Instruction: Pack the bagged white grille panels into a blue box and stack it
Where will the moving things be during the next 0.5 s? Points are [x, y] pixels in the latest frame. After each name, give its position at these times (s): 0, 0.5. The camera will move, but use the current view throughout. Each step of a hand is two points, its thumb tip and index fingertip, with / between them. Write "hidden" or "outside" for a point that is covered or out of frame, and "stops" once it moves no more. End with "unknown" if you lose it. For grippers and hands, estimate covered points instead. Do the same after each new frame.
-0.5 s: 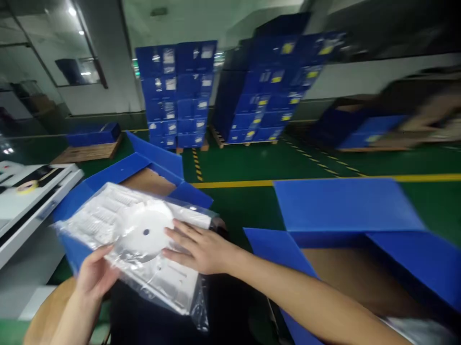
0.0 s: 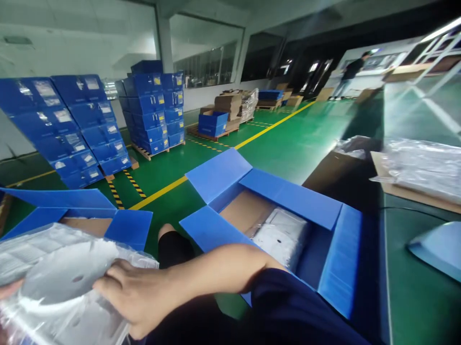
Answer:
bagged white grille panel: [61, 286] [135, 234]
right hand: [120, 324]/[93, 283] [176, 257]/[155, 232]

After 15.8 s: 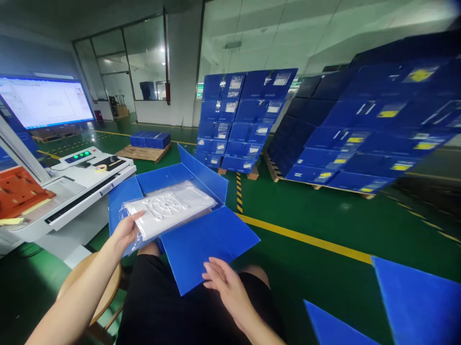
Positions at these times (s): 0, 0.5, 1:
bagged white grille panel: [170, 209] [200, 215] [242, 197]
left hand: [145, 213]/[149, 209] [159, 241]/[167, 228] [176, 265]/[175, 267]
right hand: [209, 263]/[208, 259] [194, 224]/[196, 213] [226, 237]/[228, 219]

